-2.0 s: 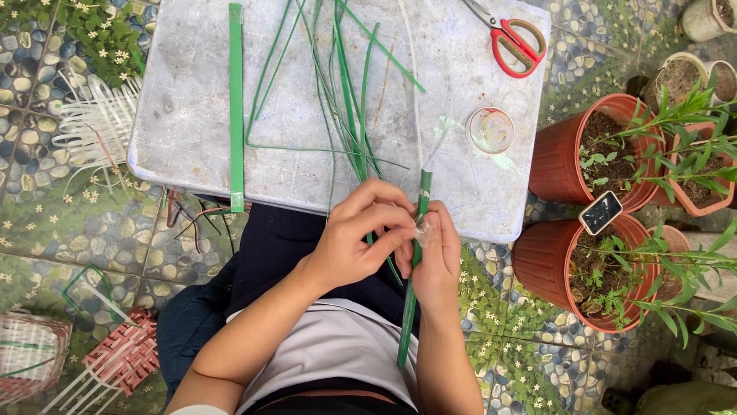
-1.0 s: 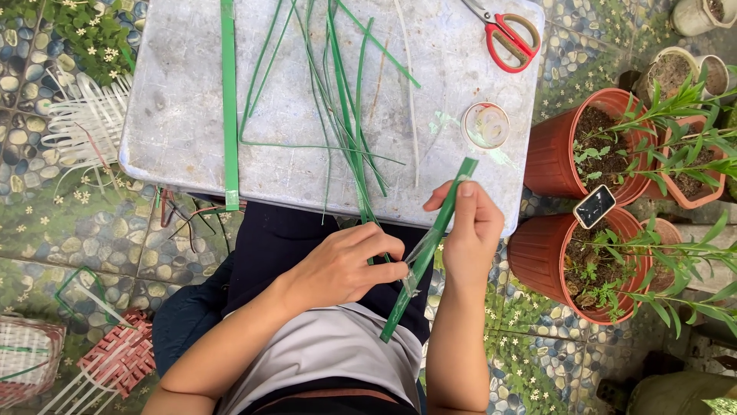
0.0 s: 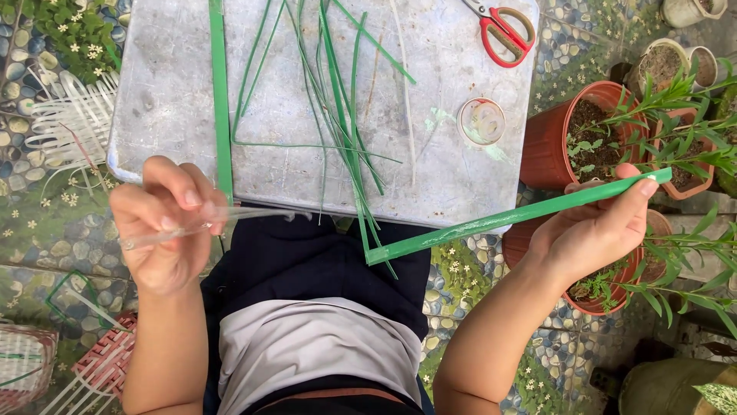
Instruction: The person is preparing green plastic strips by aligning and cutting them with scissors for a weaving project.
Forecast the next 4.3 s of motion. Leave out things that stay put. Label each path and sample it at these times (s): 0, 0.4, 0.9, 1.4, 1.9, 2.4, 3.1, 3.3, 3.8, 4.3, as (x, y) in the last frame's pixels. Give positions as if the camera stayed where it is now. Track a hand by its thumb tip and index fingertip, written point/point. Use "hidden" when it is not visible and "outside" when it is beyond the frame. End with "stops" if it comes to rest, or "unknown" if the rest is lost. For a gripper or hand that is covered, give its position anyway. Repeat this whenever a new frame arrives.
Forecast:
wide green plastic strip: (518, 216) (513, 211) (513, 214) (504, 218) (502, 218) (500, 220) (498, 222) (495, 221) (493, 223) (487, 231)
long piece of clear tape: (213, 221) (261, 228) (296, 185) hidden hidden hidden hidden hidden hidden hidden
left hand: (173, 236)/(167, 228) (216, 227)/(214, 218) (292, 186)/(291, 192) (288, 172)/(276, 167) (276, 175)/(250, 151) (277, 185)/(272, 184) (253, 185)/(250, 217) (266, 185)/(282, 165) (223, 197)/(235, 190) (210, 201)/(266, 229)
right hand: (654, 188)/(621, 169) (654, 197)/(615, 177) (646, 204)/(609, 181) (631, 204)/(598, 183) (628, 205)/(595, 182) (626, 205)/(593, 185) (622, 204)/(588, 185) (619, 203)/(587, 182) (619, 204)/(586, 183) (610, 210)/(579, 189)

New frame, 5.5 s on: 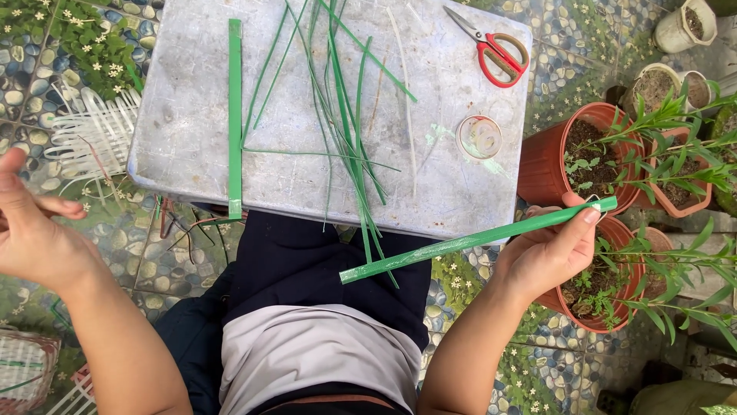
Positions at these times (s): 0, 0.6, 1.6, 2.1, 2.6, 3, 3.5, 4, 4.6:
wide green plastic strip: (479, 239) (464, 234) (474, 160) (435, 168) (422, 172) (412, 167) (421, 98) (412, 39) (415, 53)
left hand: (2, 179)/(16, 166) (176, 182)/(193, 180) (395, 254)/(397, 266) (378, 252)/(386, 259) (381, 256)/(387, 265) (378, 259)/(372, 263) (385, 175)/(373, 184) (389, 124)/(387, 116) (394, 97)/(420, 87)
right hand: (595, 215)/(565, 198) (576, 207)/(549, 193) (424, 243)/(417, 241) (410, 251)/(405, 250) (411, 253)/(401, 251) (403, 252)/(397, 247) (405, 184)/(407, 181) (409, 120)/(414, 117) (433, 114)/(425, 113)

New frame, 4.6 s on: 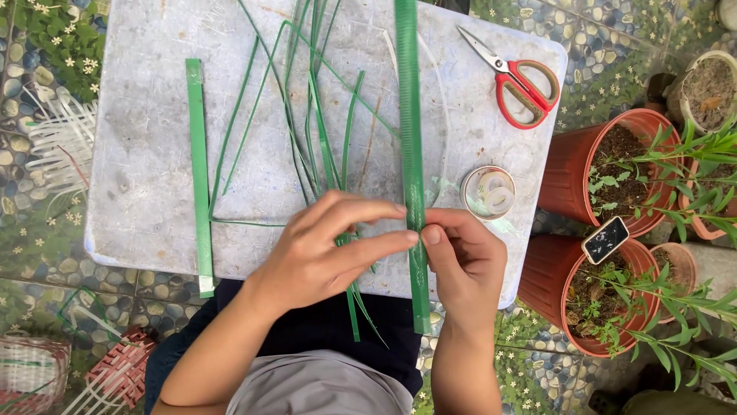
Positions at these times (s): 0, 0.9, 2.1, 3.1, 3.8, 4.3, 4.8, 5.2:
wide green plastic strip: (412, 161) (383, 173) (368, 253) (372, 269) (376, 271) (378, 260) (384, 222) (441, 251)
left hand: (379, 240)/(412, 235) (404, 247)/(405, 243) (429, 314)/(418, 297) (430, 298)/(428, 293) (430, 291)/(411, 292) (450, 304)/(437, 286) (411, 217)/(400, 214) (386, 204)/(377, 206)
right hand: (432, 228)/(423, 219) (418, 230)/(408, 220) (443, 310)/(437, 325) (434, 305)/(434, 317) (441, 310)/(445, 330) (459, 310)/(428, 301) (477, 297)/(440, 298) (518, 277)/(496, 249)

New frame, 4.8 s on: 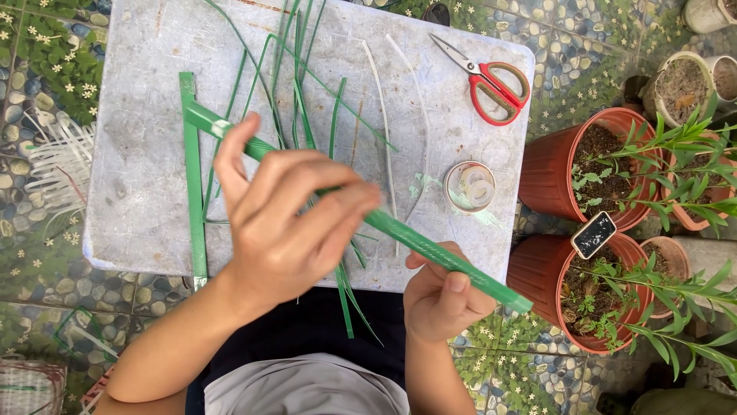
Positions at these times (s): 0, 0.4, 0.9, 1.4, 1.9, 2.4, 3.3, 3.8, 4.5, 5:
wide green plastic strip: (366, 212) (422, 237) (442, 232) (448, 244) (425, 289) (413, 315) (407, 319) (392, 324) (346, 367) (348, 377)
small piece of clear tape: hidden (361, 201) (216, 251) (191, 233) hidden hidden hidden hidden hidden hidden
left hand: (383, 194)/(373, 193) (359, 183)/(352, 186) (200, 222)/(222, 234) (177, 191)/(195, 215) (50, 277)/(119, 293) (17, 290)/(15, 290) (40, 292)/(46, 276) (319, 370)/(328, 376) (329, 385)/(319, 404) (328, 392)/(319, 413)
right hand: (456, 276)/(423, 282) (493, 256)/(473, 232) (521, 242)/(483, 231) (521, 249)/(484, 244) (513, 304)/(472, 287) (495, 327)/(454, 312) (485, 328)/(444, 315) (366, 337)/(367, 320) (349, 366)/(344, 374) (349, 384)/(348, 385)

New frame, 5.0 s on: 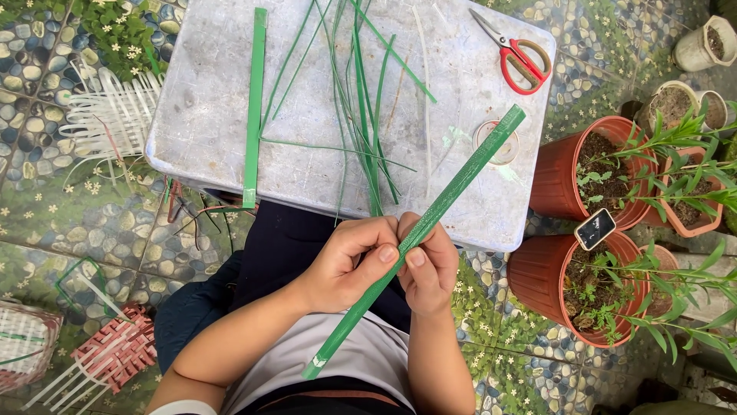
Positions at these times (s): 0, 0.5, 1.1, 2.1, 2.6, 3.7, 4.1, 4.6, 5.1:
wide green plastic strip: (412, 240) (413, 226) (418, 221) (427, 231) (425, 215) (421, 219) (422, 218) (424, 214) (433, 210)
left hand: (399, 241)/(385, 268) (392, 242)/(378, 263) (390, 238)/(371, 260) (402, 260)/(386, 271) (401, 246)/(390, 254) (399, 231)/(393, 230) (399, 230)/(399, 226) (403, 236)/(399, 242) (395, 218)/(399, 227)
right hand: (411, 249)/(405, 259) (404, 242)/(402, 255) (410, 233)/(411, 255) (414, 254)/(403, 241) (410, 226)/(405, 225) (421, 220)/(419, 234) (423, 220)/(421, 231) (430, 218)/(418, 202) (431, 207)/(427, 220)

